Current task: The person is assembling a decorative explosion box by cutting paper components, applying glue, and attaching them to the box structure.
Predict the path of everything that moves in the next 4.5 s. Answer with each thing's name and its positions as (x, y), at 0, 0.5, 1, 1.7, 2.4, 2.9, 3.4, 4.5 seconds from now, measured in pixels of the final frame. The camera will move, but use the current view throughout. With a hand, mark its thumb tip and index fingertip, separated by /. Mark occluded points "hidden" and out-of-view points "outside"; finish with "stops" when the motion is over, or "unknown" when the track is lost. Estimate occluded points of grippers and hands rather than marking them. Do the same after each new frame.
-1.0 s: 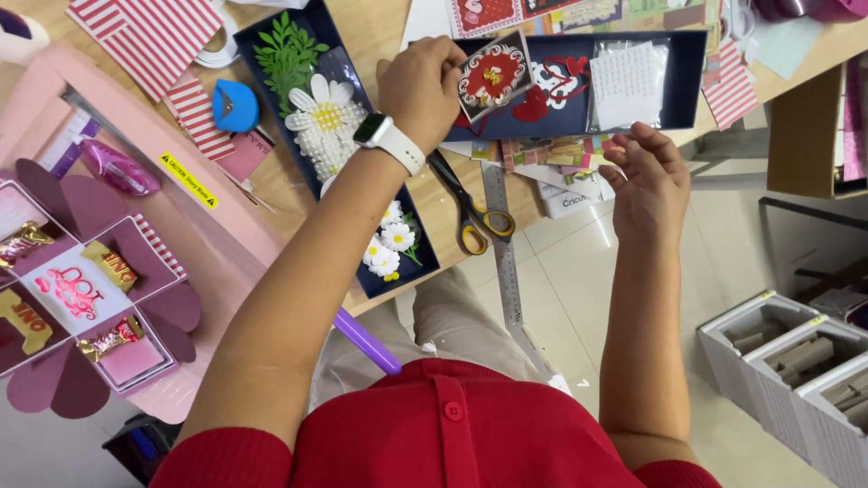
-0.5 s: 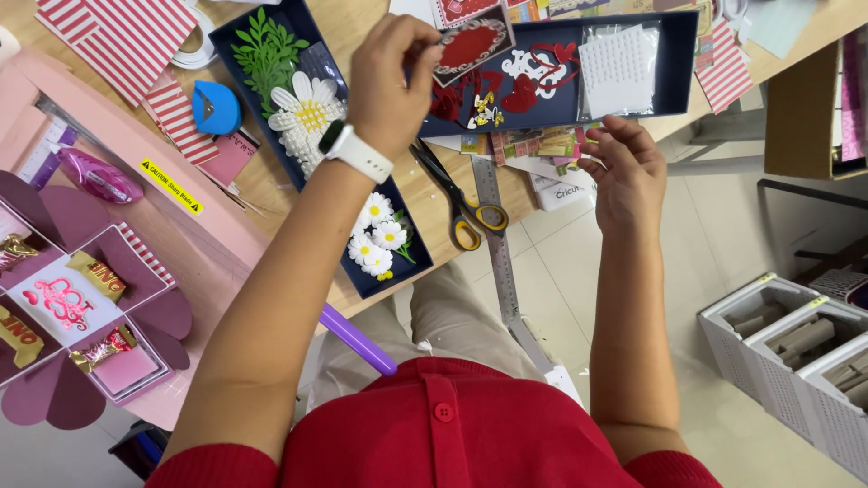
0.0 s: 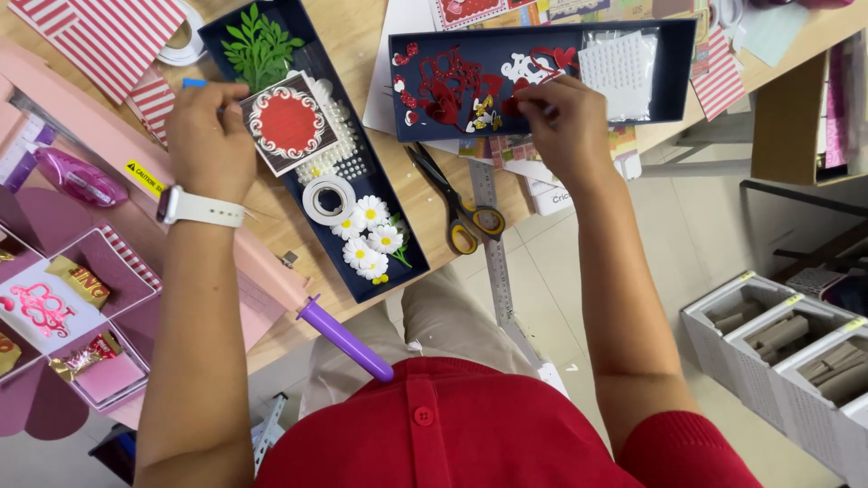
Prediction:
small gold heart cutout: hidden hidden (481, 127) (493, 94) (468, 94) (464, 98) (428, 136) (11, 416)
small gold heart cutout: hidden hidden (489, 125) (497, 94) (519, 94) hidden hidden (167, 311)
left hand: (227, 109)/(244, 88) (315, 138)/(313, 136) (472, 125)/(476, 120) (494, 91)/(495, 97) (466, 99)/(463, 116) (456, 102)/(460, 113) (421, 131)/(420, 134) (10, 417)/(14, 418)
right hand: (526, 104)/(517, 96) (504, 99)/(504, 101) (503, 127)/(498, 127) (499, 87)/(501, 95) (525, 94)/(524, 106) (521, 96)/(520, 104) (497, 121)/(497, 122) (170, 318)/(179, 311)

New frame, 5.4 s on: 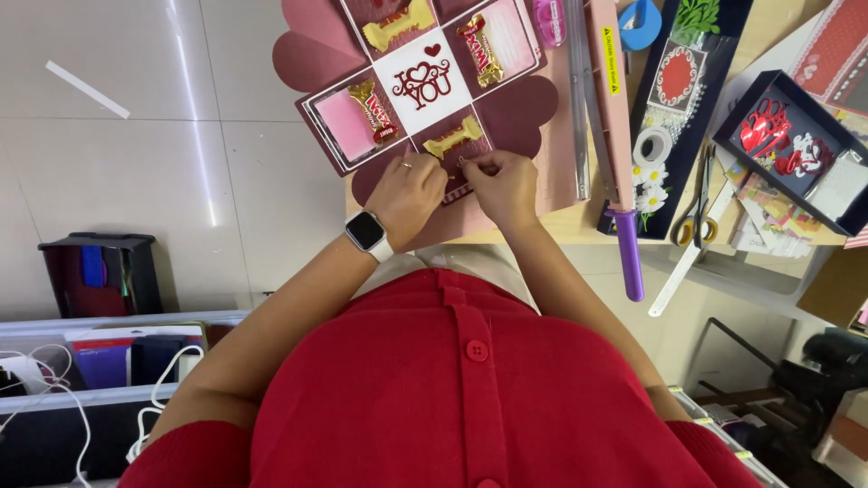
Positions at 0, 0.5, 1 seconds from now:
small gold heart cutout: (407, 166) (445, 174) (446, 173)

